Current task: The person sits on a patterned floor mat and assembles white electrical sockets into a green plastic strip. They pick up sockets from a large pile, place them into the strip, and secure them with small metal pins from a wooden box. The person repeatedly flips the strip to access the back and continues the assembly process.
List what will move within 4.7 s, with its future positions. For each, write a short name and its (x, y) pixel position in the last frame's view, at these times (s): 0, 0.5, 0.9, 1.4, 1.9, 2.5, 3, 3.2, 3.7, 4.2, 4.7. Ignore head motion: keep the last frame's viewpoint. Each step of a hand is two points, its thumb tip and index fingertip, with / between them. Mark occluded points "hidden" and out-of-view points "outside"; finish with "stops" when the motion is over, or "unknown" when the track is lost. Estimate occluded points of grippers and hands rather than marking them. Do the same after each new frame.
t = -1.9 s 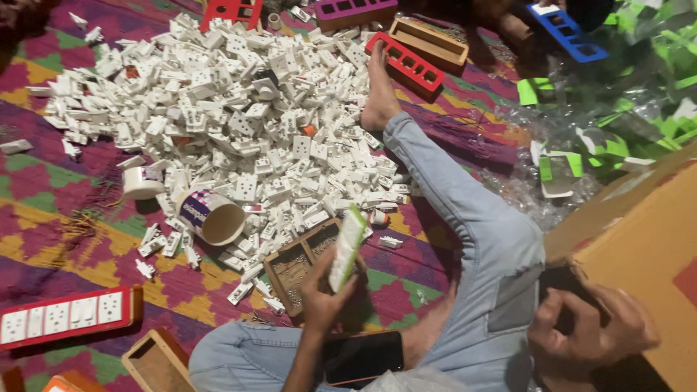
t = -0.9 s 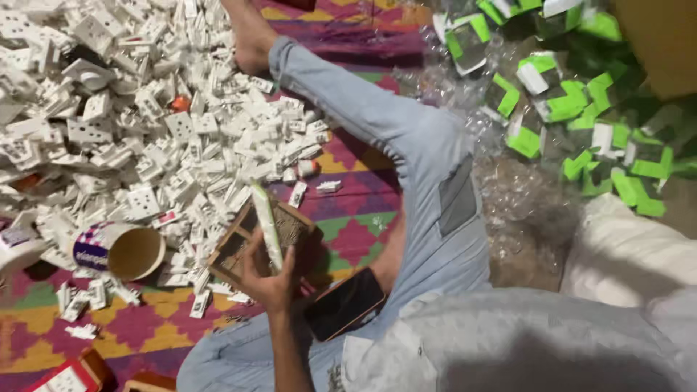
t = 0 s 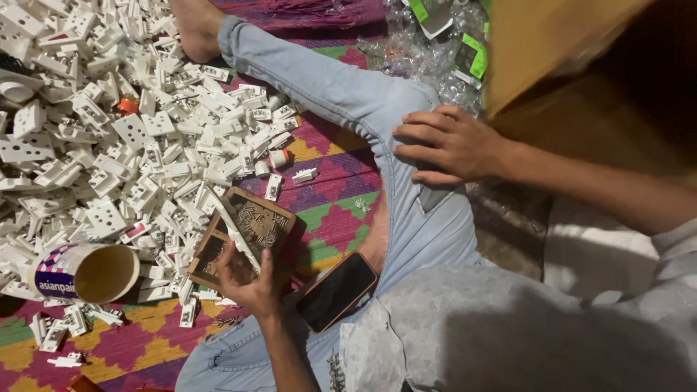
green plastic socket strip: (233, 229) (229, 233) (228, 237) (211, 258) (212, 259) (201, 204) (162, 236) (178, 253) (193, 277) (182, 266) (174, 259)
large cardboard box: (588, 71) (588, 71) (689, 121) outside (634, 106) (459, 177) stops
left hand: (266, 251)/(233, 243) (264, 253)/(232, 246) (262, 257)/(229, 250) (230, 270)/(207, 263) (227, 264)/(207, 256) (219, 216)/(201, 205) (155, 260)/(171, 214) (144, 276)/(158, 232) (148, 289)/(168, 264) (139, 286)/(155, 259) (137, 279)/(150, 236)
right hand: (414, 178)/(399, 150) (503, 171)/(510, 133) (609, 123)/(631, 94) (642, 137)/(664, 123) (641, 107)/(656, 106) (409, 61)/(402, 68) (272, 209)/(275, 206) (274, 193)/(275, 189) (264, 238)/(258, 229) (263, 268)/(259, 260) (263, 260)/(261, 252)

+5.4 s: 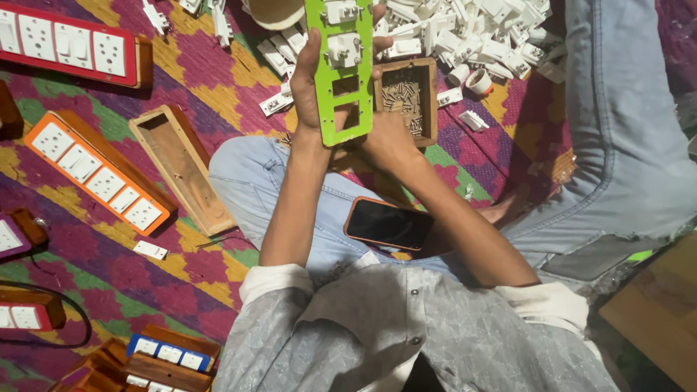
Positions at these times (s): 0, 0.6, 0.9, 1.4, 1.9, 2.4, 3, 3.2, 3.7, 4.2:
green plastic socket strip: (343, 52) (389, 71) (422, 121) (429, 131) (429, 132) (431, 127) (439, 115) (451, 108) (444, 113) (432, 99)
small metal screw: hidden (466, 80) (463, 113) (457, 118) (456, 119) (460, 115) (459, 112) (461, 117) hidden hidden
left hand: (309, 31)/outside (363, 54)/(413, 42) (405, 99)/(443, 106) (417, 111)/(444, 117) (419, 112)/(449, 112) (421, 115)/(444, 112) (426, 118)/(445, 107) (427, 119)/(449, 111) (416, 111)/(450, 117) (410, 86)/(449, 90)
right hand: (351, 138)/(360, 132) (469, 89)/(478, 85) (467, 121)/(474, 114) (463, 121)/(468, 115) (461, 118)/(468, 116) (458, 122)/(472, 119) (462, 119)/(471, 112) (467, 118)/(477, 115) (456, 123)/(474, 107) (454, 109)/(474, 85)

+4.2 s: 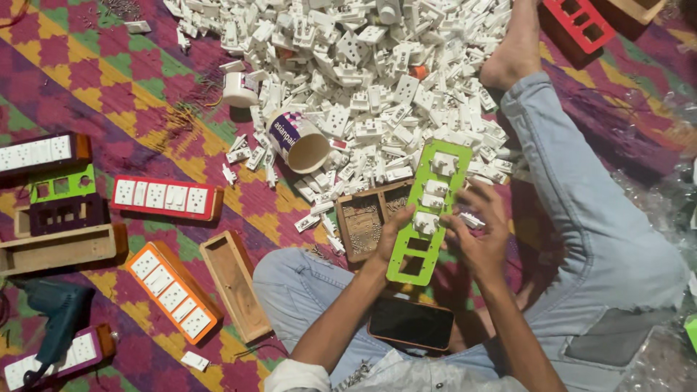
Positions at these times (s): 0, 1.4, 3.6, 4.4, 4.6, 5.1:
green plastic socket strip: (430, 212) (429, 212) (391, 196) (363, 192) (376, 208) (395, 228)
left hand: (410, 204)/(444, 204) (405, 214)/(441, 220) (396, 198)/(393, 183) (393, 202)/(379, 193) (407, 212)/(397, 206) (423, 218)/(403, 203)
right hand: (447, 218)/(458, 199) (449, 230)/(451, 214) (516, 146)/(523, 127) (472, 234)/(464, 189) (463, 232)/(459, 193) (457, 231)/(457, 192)

